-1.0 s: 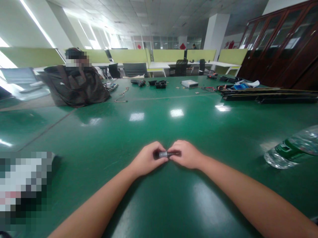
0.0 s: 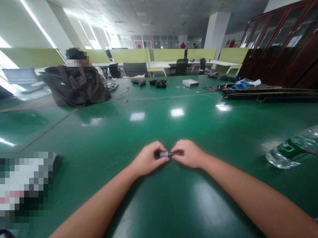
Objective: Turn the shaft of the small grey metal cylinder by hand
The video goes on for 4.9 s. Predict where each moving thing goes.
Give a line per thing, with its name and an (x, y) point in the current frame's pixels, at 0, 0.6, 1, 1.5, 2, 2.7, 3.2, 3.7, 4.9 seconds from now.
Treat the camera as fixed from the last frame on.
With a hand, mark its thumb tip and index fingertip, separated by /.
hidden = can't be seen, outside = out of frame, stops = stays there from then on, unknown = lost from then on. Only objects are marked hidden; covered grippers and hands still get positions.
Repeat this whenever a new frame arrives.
right hand: (173, 157)/(172, 156) (177, 157)/(175, 155) (186, 153)/(185, 150) (171, 158)/(169, 155) (172, 157)/(170, 155) (173, 158)/(170, 156) (174, 158)/(172, 156) (176, 157)/(174, 156) (174, 157)/(170, 153)

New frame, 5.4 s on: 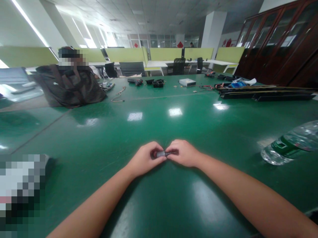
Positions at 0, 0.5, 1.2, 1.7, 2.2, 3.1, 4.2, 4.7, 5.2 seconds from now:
right hand: (168, 157)/(166, 155) (168, 158)/(165, 155) (170, 157)/(167, 155) (172, 157)/(169, 155) (175, 156)/(173, 155) (168, 156)/(166, 154) (170, 157)/(167, 155) (172, 156)/(169, 154) (176, 155)/(174, 154)

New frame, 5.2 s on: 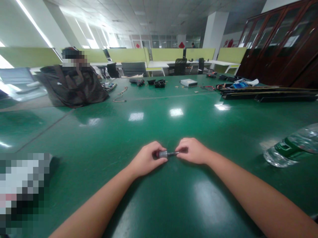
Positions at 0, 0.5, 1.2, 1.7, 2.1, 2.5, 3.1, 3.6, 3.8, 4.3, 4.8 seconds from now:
right hand: (178, 156)/(176, 154) (175, 156)/(173, 153) (171, 158)/(168, 155) (171, 158)/(168, 156) (172, 158)/(169, 156) (174, 157)/(171, 156) (177, 156)/(175, 156) (184, 151)/(182, 151) (182, 154)/(180, 153) (170, 158)/(168, 155) (171, 157)/(168, 156)

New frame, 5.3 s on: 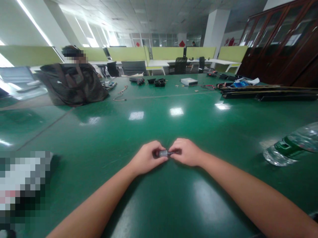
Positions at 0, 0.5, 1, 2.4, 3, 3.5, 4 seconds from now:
left hand: (166, 158)/(164, 154) (166, 158)/(164, 154) (166, 158)/(164, 154) (165, 157)/(163, 153) (161, 154)/(161, 151) (161, 157)/(162, 152) (163, 156)/(163, 152)

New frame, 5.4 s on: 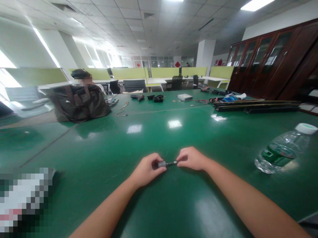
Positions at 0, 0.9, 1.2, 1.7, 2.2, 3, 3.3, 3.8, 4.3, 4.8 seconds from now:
right hand: (176, 165)/(175, 163) (169, 169)/(167, 167) (170, 168)/(168, 166) (172, 168)/(169, 166) (175, 167)/(172, 166) (173, 168)/(170, 165) (169, 167)/(168, 165) (169, 170)/(167, 167) (171, 168)/(168, 166) (172, 168)/(170, 166)

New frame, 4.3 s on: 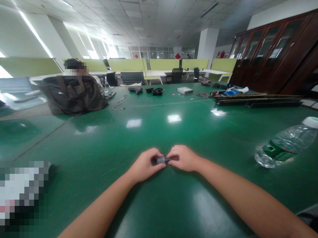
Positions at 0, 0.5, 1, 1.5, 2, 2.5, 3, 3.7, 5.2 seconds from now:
right hand: (170, 163)/(167, 161) (171, 163)/(168, 161) (173, 162)/(171, 160) (181, 159)/(178, 157) (167, 163)/(165, 160) (168, 163)/(165, 160) (170, 162)/(167, 161) (174, 161)/(171, 160) (168, 163)/(166, 161)

